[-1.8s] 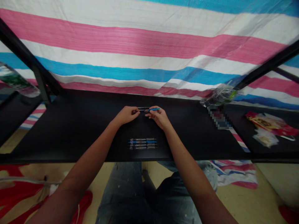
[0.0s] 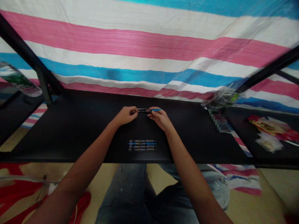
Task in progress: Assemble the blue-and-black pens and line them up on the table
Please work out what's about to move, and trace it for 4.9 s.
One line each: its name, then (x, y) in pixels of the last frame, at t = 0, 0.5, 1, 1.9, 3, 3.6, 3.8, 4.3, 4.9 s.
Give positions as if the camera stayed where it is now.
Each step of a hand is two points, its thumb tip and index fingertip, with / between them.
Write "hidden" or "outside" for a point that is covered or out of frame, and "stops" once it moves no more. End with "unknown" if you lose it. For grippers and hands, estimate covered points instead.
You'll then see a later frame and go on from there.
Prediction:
blue pen grip section: (156, 111) (157, 109) (157, 110) (157, 110) (154, 113) (155, 112) (154, 114) (149, 116) (150, 114)
right hand: (152, 112)/(151, 109) (153, 111)/(152, 109) (152, 111)/(151, 110) (153, 111)/(152, 109) (149, 115)/(146, 112) (149, 114)/(148, 111) (147, 116)/(147, 113) stops

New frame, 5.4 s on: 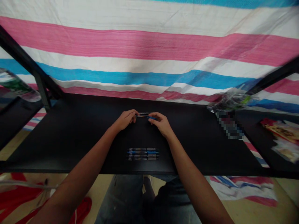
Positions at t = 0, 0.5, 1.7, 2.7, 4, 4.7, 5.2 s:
blue pen with clear barrel: (134, 116) (132, 112) (135, 120) (136, 120) (134, 115) (142, 120) (142, 121)
left hand: (135, 113)/(140, 116) (136, 112)/(138, 108) (139, 118)/(141, 114) (140, 117)/(143, 117) (139, 118)/(138, 115) (143, 122)/(142, 120) (143, 123)/(142, 120)
right hand: (149, 120)/(149, 116) (150, 119)/(150, 117) (153, 116)/(152, 118) (151, 121)/(152, 117) (151, 120)/(151, 118) (147, 123)/(148, 121) (147, 119)/(148, 124)

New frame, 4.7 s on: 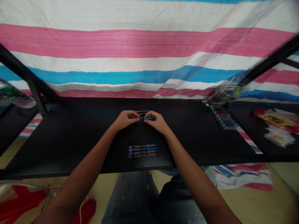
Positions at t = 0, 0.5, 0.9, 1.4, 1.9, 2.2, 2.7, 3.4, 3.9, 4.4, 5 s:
blue pen with clear barrel: (139, 118) (139, 119) (139, 116) (139, 118) (139, 117) (139, 118) (139, 117) (139, 112) stops
left hand: (140, 120)/(140, 118) (140, 121)/(140, 118) (139, 118)/(137, 116) (139, 119)/(138, 117) (139, 119)/(138, 117) (139, 119)/(138, 117) (139, 119)/(138, 117) (129, 104)/(137, 109) (127, 103)/(136, 110) (124, 103)/(133, 110) (124, 103)/(132, 109)
right hand: (144, 121)/(145, 118) (144, 117)/(145, 122) (145, 119)/(147, 118) (146, 116)/(147, 119) (146, 117)/(147, 117) (146, 116)/(147, 119) (146, 118)/(146, 118) (149, 112)/(148, 118) (147, 113)/(146, 120) (148, 112)/(146, 117) (147, 115)/(146, 113)

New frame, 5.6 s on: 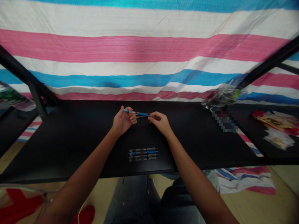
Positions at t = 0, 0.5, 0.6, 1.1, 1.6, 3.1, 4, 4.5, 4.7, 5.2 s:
blue pen with clear barrel: (137, 113) (136, 113) (136, 113) (136, 113) (136, 113) (141, 113) (142, 117) stops
left hand: (124, 105)/(129, 112) (121, 106)/(129, 112) (123, 107)/(129, 112) (123, 106)/(129, 111) (123, 106)/(129, 111) (134, 111)/(134, 111) (134, 121)/(133, 120) (136, 119)/(136, 116) stops
right hand: (147, 118)/(149, 117) (148, 118)/(149, 119) (149, 118)/(149, 119) (149, 118)/(149, 119) (148, 119)/(148, 118) (151, 116)/(149, 114) (151, 120)/(151, 120) (151, 119)/(150, 113) (150, 119)/(149, 111) (150, 119)/(149, 114)

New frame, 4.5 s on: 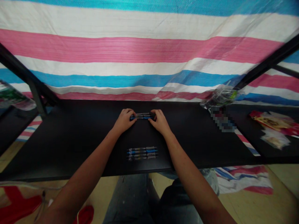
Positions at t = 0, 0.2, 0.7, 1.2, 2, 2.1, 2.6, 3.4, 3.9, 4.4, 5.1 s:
black pen with clear barrel: (143, 148) (143, 148) (143, 148) (143, 148) (143, 148) (143, 148) (142, 148) (144, 122) stops
left hand: (135, 119)/(136, 116) (135, 119)/(136, 117) (136, 120)/(137, 116) (135, 119)/(137, 116) (136, 119)/(137, 116) (136, 120)/(137, 116) (137, 119)/(135, 108) (142, 122)/(142, 120) (140, 124)/(142, 126) (140, 124)/(141, 123) (140, 124)/(141, 123)
right hand: (150, 119)/(150, 113) (149, 119)/(148, 111) (149, 119)/(149, 114) (149, 120)/(149, 114) (149, 119)/(151, 114) (150, 119)/(152, 117) (151, 146)/(148, 148) (148, 124)/(148, 124) (146, 121)/(148, 122) (147, 119)/(149, 123) (146, 121)/(146, 119)

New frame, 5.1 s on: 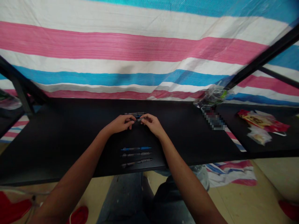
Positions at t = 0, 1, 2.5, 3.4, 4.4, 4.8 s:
black pen with clear barrel: (136, 121) (135, 121) (129, 120) stops
right hand: (140, 120)/(140, 118) (139, 122)/(139, 119) (145, 117)/(145, 115) (146, 116)/(145, 114) (147, 115)/(146, 113) (148, 115)/(147, 112)

